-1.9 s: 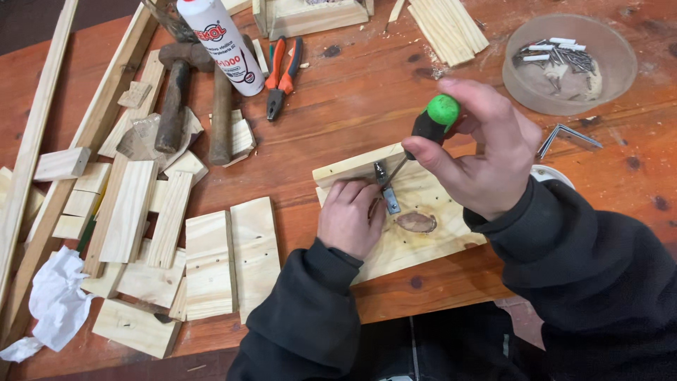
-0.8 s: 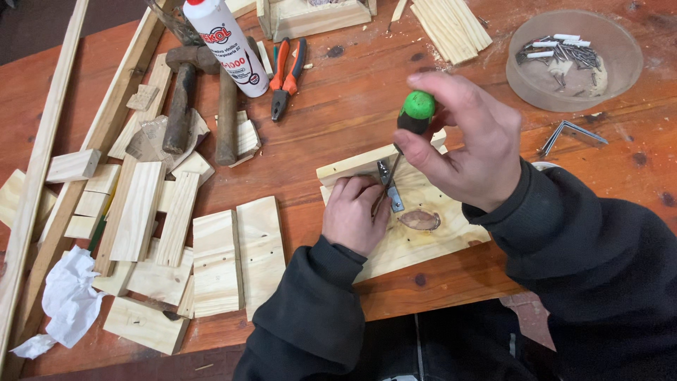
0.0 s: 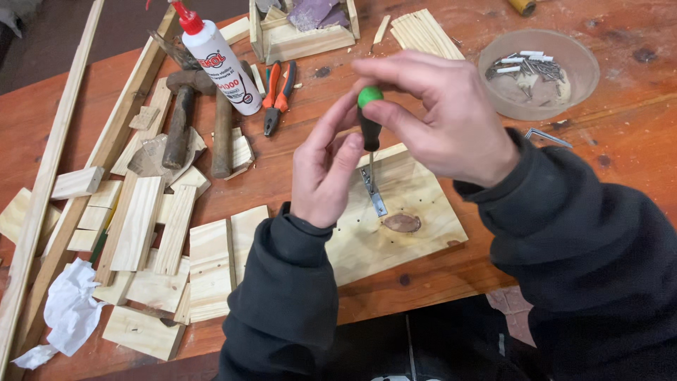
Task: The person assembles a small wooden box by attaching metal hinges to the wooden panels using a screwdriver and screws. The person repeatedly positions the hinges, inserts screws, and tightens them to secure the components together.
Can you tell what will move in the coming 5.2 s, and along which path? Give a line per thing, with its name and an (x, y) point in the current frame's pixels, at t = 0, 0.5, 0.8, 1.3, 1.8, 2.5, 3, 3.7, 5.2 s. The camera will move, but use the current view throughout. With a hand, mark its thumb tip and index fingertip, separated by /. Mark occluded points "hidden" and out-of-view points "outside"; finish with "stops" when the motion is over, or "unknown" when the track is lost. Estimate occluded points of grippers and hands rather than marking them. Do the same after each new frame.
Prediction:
green and black screwdriver: (371, 142) (383, 126) (382, 142) (377, 136) (369, 135) (372, 144) stops
left hand: (360, 139)/(356, 92) (383, 142)/(371, 127) (379, 154)/(374, 96) (388, 141)/(369, 128) (374, 146)/(364, 119) (386, 152)/(363, 137) (385, 146)/(356, 113) (388, 150)/(372, 113) (375, 153)/(367, 117)
right hand: (367, 101)/(354, 65) (350, 108)/(374, 105) (375, 112)/(361, 52) (355, 117)/(371, 83) (369, 108)/(357, 84) (344, 122)/(360, 102) (348, 125)/(358, 95) (403, 106)/(368, 84) (393, 109)/(366, 82)

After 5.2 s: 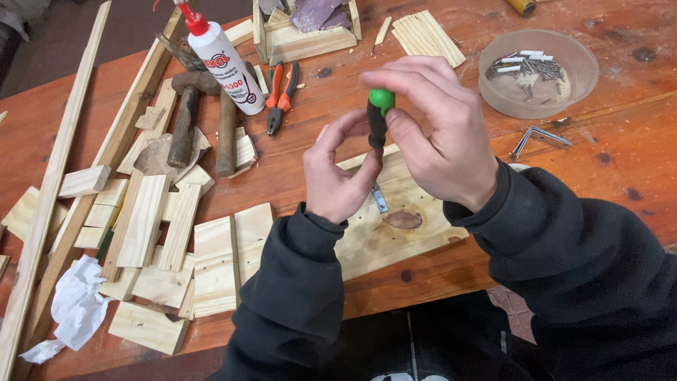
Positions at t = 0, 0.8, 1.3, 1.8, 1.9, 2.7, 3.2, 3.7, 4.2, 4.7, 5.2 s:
green and black screwdriver: (377, 140) (507, 169) (472, 210) stops
wide wooden panel with a knot: (394, 218) (394, 218) (394, 218) (394, 218) (394, 218) (394, 218) (394, 218) (394, 218) (398, 193) (371, 119) (364, 118)
narrow wooden side panel: (358, 164) (358, 164) (358, 164) (358, 164) (358, 164) (358, 164) (358, 164) (370, 166) (354, 141) (350, 146) (370, 170)
metal angle bracket: (378, 196) (378, 196) (378, 196) (378, 196) (378, 196) (378, 196) (378, 196) (378, 196) (367, 173) (359, 178) (375, 198)
small metal screw: hidden hidden hidden hidden hidden (481, 222) (539, 214) hidden hidden hidden hidden
left hand: (376, 151)/(369, 115) (371, 188)/(377, 186) (383, 181)/(374, 191) (385, 174)/(374, 189) (385, 174)/(377, 187) (475, 217)/(470, 214) (464, 200)/(462, 174) (370, 185)/(358, 165) (348, 163)/(324, 164) (339, 172)/(323, 161) (361, 190)/(347, 179)
right hand: (394, 106)/(368, 80) (526, 191)/(557, 194) (479, 246)/(484, 237) (478, 246)/(484, 237) (476, 248)/(484, 237) (480, 230)/(486, 226) (541, 216)/(543, 214) (464, 251)/(467, 239) (413, 238)/(409, 229) (381, 180)/(385, 145) (453, 233)/(480, 219)

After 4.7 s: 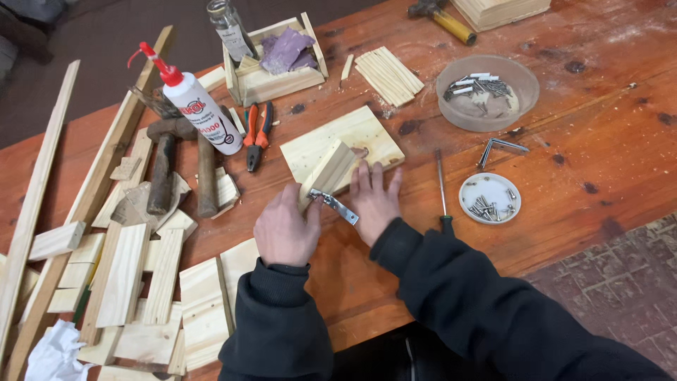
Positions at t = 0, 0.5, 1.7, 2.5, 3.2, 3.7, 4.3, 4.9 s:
green and black screwdriver: (445, 219) (443, 221) (423, 254) (418, 235) (410, 241) stops
narrow wooden side panel: (326, 177) (347, 197) (320, 208) stops
metal angle bracket: (337, 206) (354, 223) (331, 233) stops
left hand: (318, 203)/(301, 194) (340, 217)/(327, 208) (314, 230)/(315, 220) (316, 228)/(316, 216) stops
right hand: (359, 205)/(358, 172) (433, 247)/(455, 231) (429, 251)/(409, 249) (431, 243)/(409, 238) (423, 256)/(408, 246) (414, 246)/(411, 239) stops

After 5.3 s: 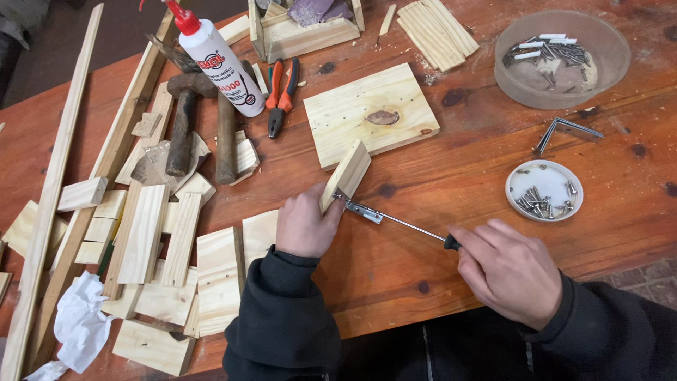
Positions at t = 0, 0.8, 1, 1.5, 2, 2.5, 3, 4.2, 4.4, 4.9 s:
green and black screwdriver: (450, 242) (449, 239) (448, 240) (452, 238) (497, 198) (501, 190) (501, 190) (493, 203) (506, 208) (462, 254)
narrow wooden side panel: (344, 178) (344, 179) (342, 176) (343, 178) (364, 182) (426, 180) (442, 178) (397, 185) (391, 182) (360, 182)
metal angle bracket: (360, 210) (361, 209) (359, 206) (361, 209) (379, 209) (434, 205) (439, 198) (408, 220) (403, 216) (372, 215)
small metal screw: (341, 196) (340, 196) (339, 193) (340, 195) (358, 196) (415, 197) hidden hidden (383, 197) (355, 199)
left hand: (340, 201)/(334, 197) (341, 200)/(330, 204) (339, 199)/(329, 201) (340, 200)/(330, 204) (358, 204)/(354, 200) (416, 204)/(413, 200) (432, 203)/(425, 192) (393, 208)/(369, 210) (387, 205)/(364, 209) (355, 207)/(338, 205)
right hand: (461, 250)/(451, 229) (456, 246)/(450, 239) (450, 247)/(448, 231) (455, 238)/(451, 228) (500, 212)/(505, 196) (432, 207)/(437, 199) (453, 202)/(454, 204) (490, 220)/(498, 193) (516, 223)/(504, 189) (463, 266)/(448, 248)

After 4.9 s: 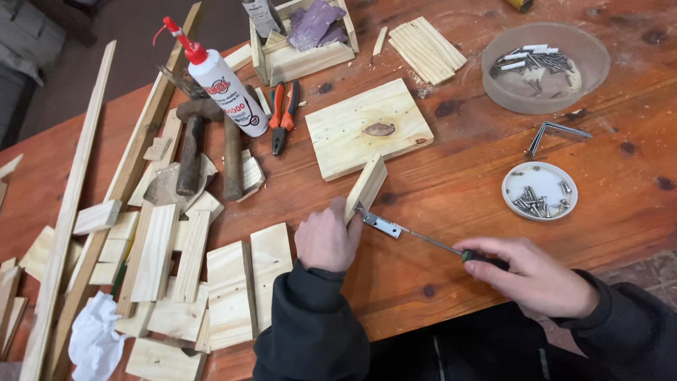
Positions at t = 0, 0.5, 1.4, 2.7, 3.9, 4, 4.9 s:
green and black screwdriver: (467, 255) (466, 263) (470, 260) (472, 248) (477, 246) stops
right hand: (468, 266)/(453, 251) (474, 260)/(450, 259) (470, 247)/(451, 250) (474, 256)/(473, 241) (486, 257)/(484, 246) (479, 258)/(481, 244) (484, 253)/(479, 242)

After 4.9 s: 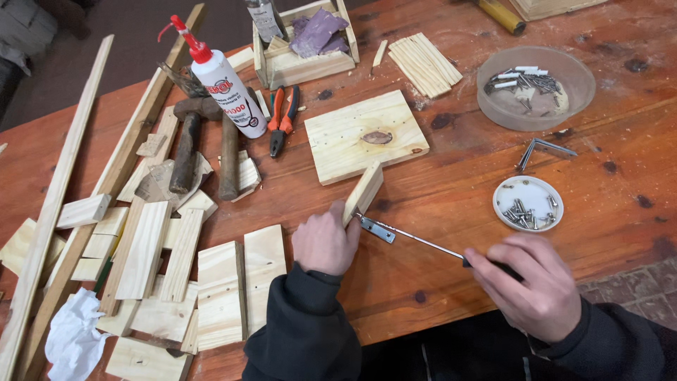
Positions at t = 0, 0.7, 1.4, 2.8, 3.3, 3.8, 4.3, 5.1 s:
green and black screwdriver: (468, 260) (464, 264) (467, 261) (470, 261) (483, 197) (462, 198) stops
narrow wooden side panel: (362, 196) (361, 196) (362, 195) (360, 195) (361, 198) (361, 204) (371, 202) (371, 214)
metal angle bracket: (374, 229) (375, 228) (376, 227) (374, 227) (374, 229) (376, 232) (391, 234) (396, 226)
small metal screw: (360, 215) (359, 214) (359, 213) (361, 212) (400, 203) (400, 203) (448, 217) hidden
left hand: (356, 219)/(340, 219) (356, 219)/(340, 219) (357, 219)/(340, 218) (357, 217)/(339, 221) (359, 221)/(344, 224) (359, 230)/(344, 227) (392, 208)/(379, 199) (535, 250)/(522, 211)
right hand: (474, 263)/(470, 252) (459, 283)/(464, 246) (478, 267)/(476, 255) (474, 270)/(471, 247) (487, 218)/(487, 193) (417, 217)/(408, 205) (455, 222)/(449, 214) (521, 212)/(522, 202)

